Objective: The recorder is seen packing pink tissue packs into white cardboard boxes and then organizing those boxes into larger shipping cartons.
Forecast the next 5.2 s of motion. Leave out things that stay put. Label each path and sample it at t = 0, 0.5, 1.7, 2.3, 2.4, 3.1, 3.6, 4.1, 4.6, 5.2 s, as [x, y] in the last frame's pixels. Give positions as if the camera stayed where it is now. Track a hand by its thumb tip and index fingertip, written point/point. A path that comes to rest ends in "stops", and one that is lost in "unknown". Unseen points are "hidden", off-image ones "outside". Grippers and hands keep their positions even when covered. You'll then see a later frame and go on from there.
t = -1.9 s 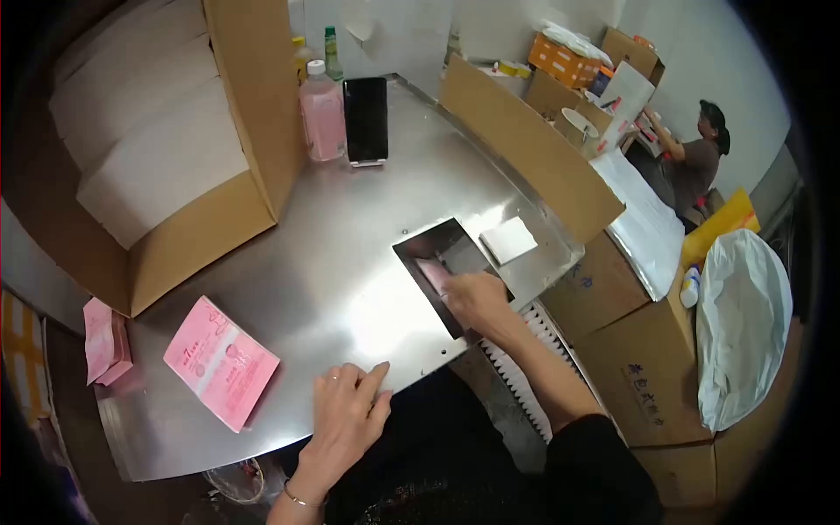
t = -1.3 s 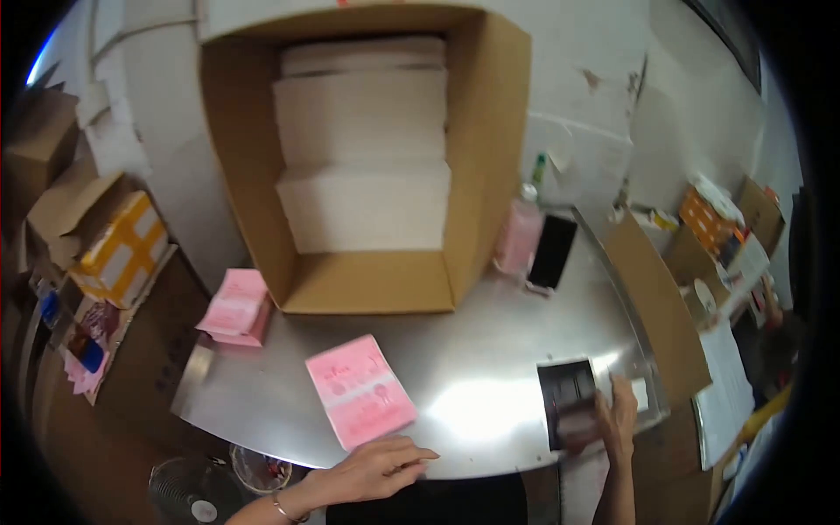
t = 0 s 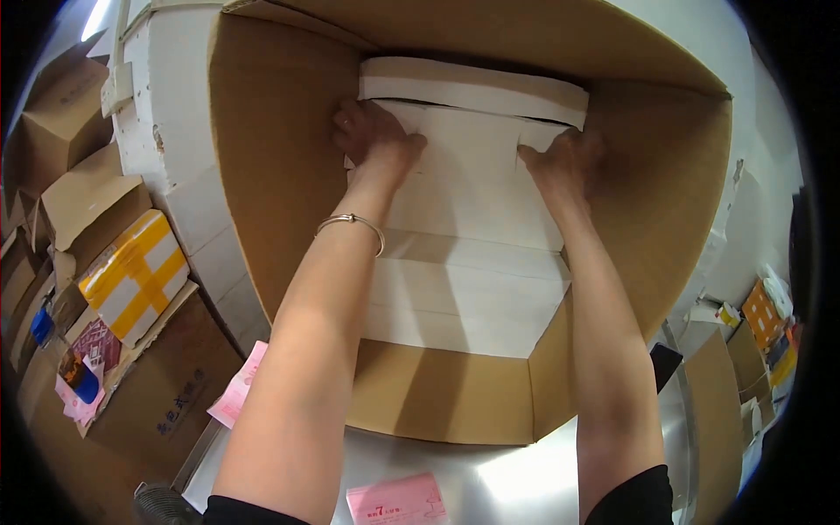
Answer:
thin white tissue stack: outside outside outside outside outside outside outside [677, 520] [693, 456] outside
white tissue stack: hidden hidden [650, 453] [639, 462] [642, 454] [689, 453] [689, 453] [689, 453] [675, 448] [677, 506]
white tissue stack: hidden hidden [600, 452] [590, 462] [598, 467] [650, 443] [656, 448] [656, 448] [656, 448] [673, 480]
white tissue stack: hidden hidden [543, 449] [535, 457] [541, 462] [556, 464] [554, 451] [614, 440] [614, 440] [679, 450]
white tissue stack: hidden hidden [496, 452] [489, 463] [493, 467] [497, 467] [507, 449] [515, 478] [585, 441] [676, 422]
left hand: [416, 143]/[355, 101] [424, 145]/[376, 102] [506, 455]/[481, 411] [484, 497]/[482, 464] [485, 499]/[476, 458] [490, 472]/[461, 427] [522, 472]/[477, 409] [500, 493]/[503, 431] [589, 442]/[579, 437] [661, 412]/[643, 398]
right hand: [524, 151]/[572, 131] [527, 158]/[571, 133] [635, 442]/[652, 416] [606, 481]/[629, 464] [622, 482]/[645, 465] [621, 477]/[640, 461] [541, 484]/[567, 460] [626, 514]/[658, 494] [686, 460]/[687, 451] outside

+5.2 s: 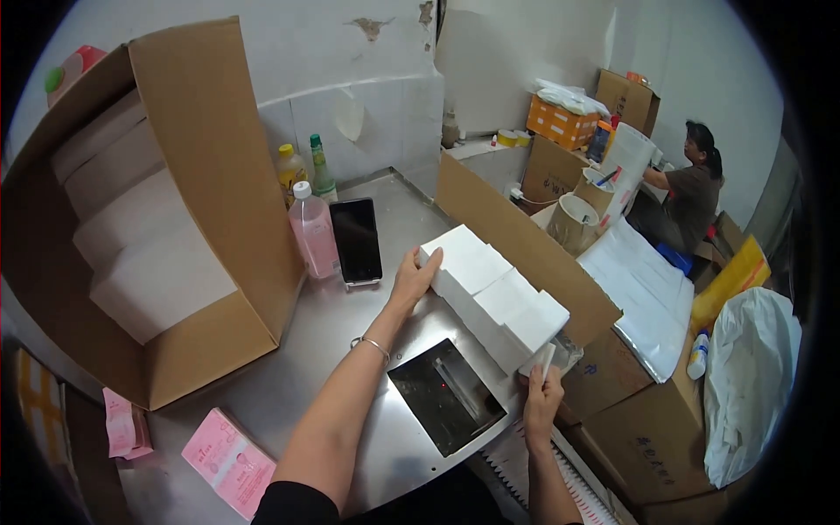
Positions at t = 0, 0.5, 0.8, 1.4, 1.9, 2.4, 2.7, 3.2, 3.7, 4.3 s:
thin white tissue stack: [545, 361] [526, 307] hidden hidden hidden hidden hidden hidden hidden hidden
pink tissue wrapper: hidden hidden [232, 465] [285, 474] [361, 469] [375, 469] [375, 449] [366, 462] [402, 468] [398, 469]
left hand: [434, 255]/[417, 251] [345, 457]/[342, 436] [251, 468]/[227, 443] [289, 469]/[286, 466] [374, 458]/[368, 456] [396, 469]/[385, 450] [407, 458]/[376, 424] [399, 458]/[367, 431] [398, 472]/[399, 445] [396, 474]/[395, 448]
right hand: [537, 364]/[531, 374] [537, 324]/[534, 311] [521, 322]/[522, 313] [520, 322]/[525, 323] [528, 316]/[527, 319] [431, 440]/[417, 428] [387, 445]/[381, 428] [519, 322]/[526, 323] [477, 393]/[462, 375] [515, 327]/[517, 314]

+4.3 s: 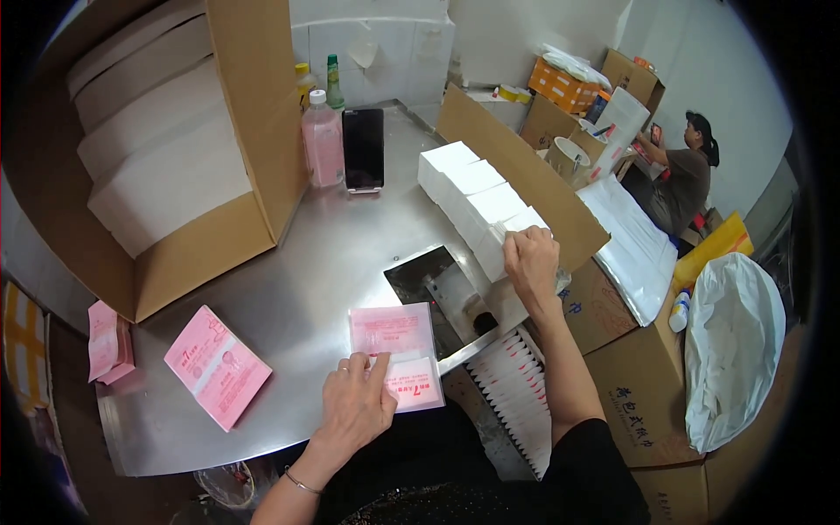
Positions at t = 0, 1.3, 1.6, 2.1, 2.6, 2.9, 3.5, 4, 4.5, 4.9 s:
pink tissue wrapper: [395, 357] [462, 307] [462, 307] hidden hidden hidden hidden hidden hidden hidden
pink tissue wrapper: hidden [220, 363] [341, 354] [387, 347] [366, 346] [378, 341] [411, 304] [460, 302] hidden hidden
pink tissue wrapper: hidden hidden hidden hidden hidden hidden hidden [223, 364] [376, 347] [365, 330]
left hand: [383, 389]/[384, 358] [213, 393]/[209, 376] [328, 383]/[333, 359] [381, 391]/[371, 353] [385, 377]/[361, 341] [393, 375]/[364, 345] [354, 399]/[361, 357] [224, 401]/[219, 382] [378, 380]/[380, 366] [385, 375]/[367, 331]
right hand: [506, 248]/[509, 236] [506, 248]/[512, 243] [513, 248]/[514, 245] [398, 386]/[384, 365] [502, 258]/[506, 246] [518, 253]/[515, 240] [414, 304]/[411, 301] [510, 255]/[515, 252] [508, 259]/[507, 244] [377, 358]/[367, 341]

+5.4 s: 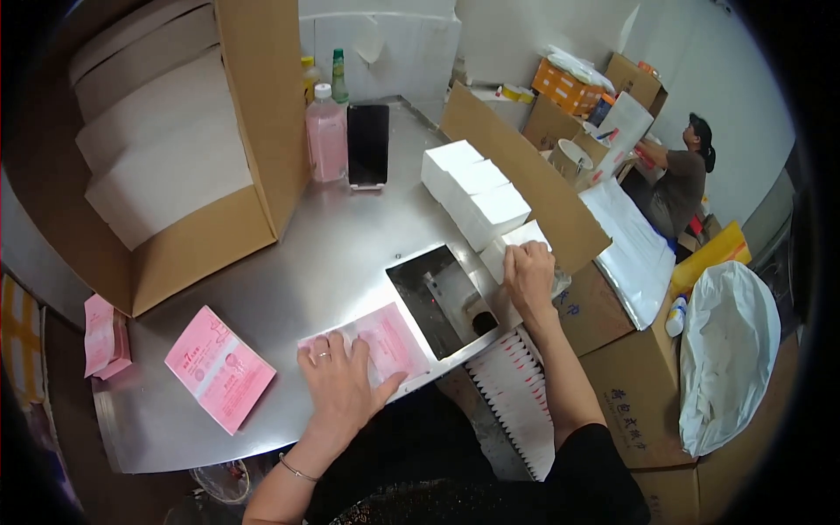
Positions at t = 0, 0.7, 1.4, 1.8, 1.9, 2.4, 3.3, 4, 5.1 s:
pink tissue wrapper: [366, 352] [384, 308] [463, 301] hidden hidden hidden hidden hidden hidden
pink tissue wrapper: hidden hidden [232, 348] [372, 345] [376, 345] [367, 345] [379, 340] [467, 318] hidden
pink tissue wrapper: hidden hidden hidden hidden hidden hidden hidden [222, 361] [368, 337]
left hand: [389, 373]/[361, 338] [374, 388]/[370, 338] [250, 395]/[249, 377] [370, 388]/[353, 348] [381, 384]/[359, 342] [381, 370]/[363, 337] [377, 382]/[369, 330] [223, 398]/[216, 382] [377, 364]/[360, 333]
right hand: [507, 257]/[510, 253] [390, 319]/[387, 309] [507, 260]/[510, 256] [387, 391]/[373, 376] [376, 368]/[368, 355] [499, 265]/[505, 260] [390, 375]/[379, 361] [502, 264]/[511, 257] [493, 269]/[498, 264]

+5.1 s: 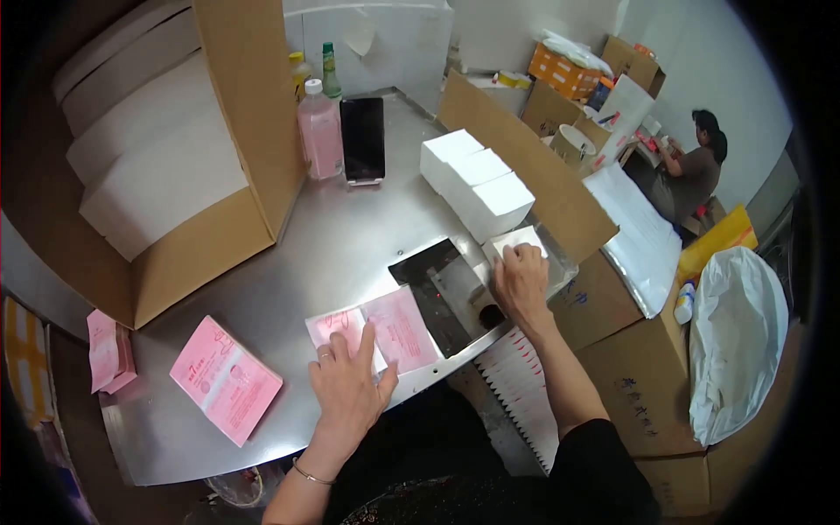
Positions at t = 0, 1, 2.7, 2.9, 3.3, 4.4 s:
pink tissue wrapper: [374, 337] [396, 354] hidden hidden hidden hidden
pink tissue wrapper: hidden hidden [371, 341] [365, 350] [384, 343] [471, 314]
left hand: [385, 365]/[366, 333] [392, 384]/[387, 357] [376, 377]/[358, 333] [374, 379]/[357, 341] [394, 369]/[368, 337] [229, 403]/[221, 390]
right hand: [499, 261]/[505, 256] [483, 282]/[481, 257] [383, 362]/[377, 352] [473, 283]/[476, 277] [511, 266]/[510, 253] [498, 269]/[502, 261]

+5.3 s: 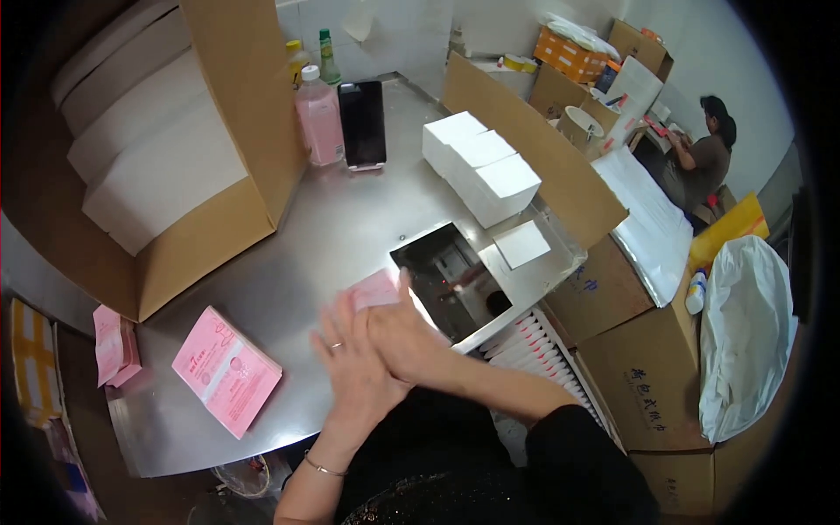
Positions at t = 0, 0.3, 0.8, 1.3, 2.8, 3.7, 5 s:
white tissue stack: [521, 244] [521, 244] [551, 162] hidden hidden hidden hidden
white tissue stack: [504, 188] [504, 188] [504, 188] [504, 188] [490, 200] [513, 231] [513, 231]
pink tissue wrapper: [374, 312] [370, 334] [373, 328] [371, 327] [479, 301] hidden hidden
pink tissue wrapper: hidden hidden hidden hidden [227, 359] [360, 339] [382, 331]
left hand: [399, 363]/[375, 316] [380, 360]/[363, 325] [392, 368]/[362, 338] [393, 362]/[360, 336] [234, 389]/[221, 377] [375, 362]/[364, 360] [399, 357]/[371, 328]
right hand: [383, 347]/[375, 327] [489, 268]/[502, 255] [547, 185]/[547, 190] [491, 194]/[493, 188] [484, 212]/[496, 182] [514, 230]/[514, 225] [511, 233]/[513, 222]

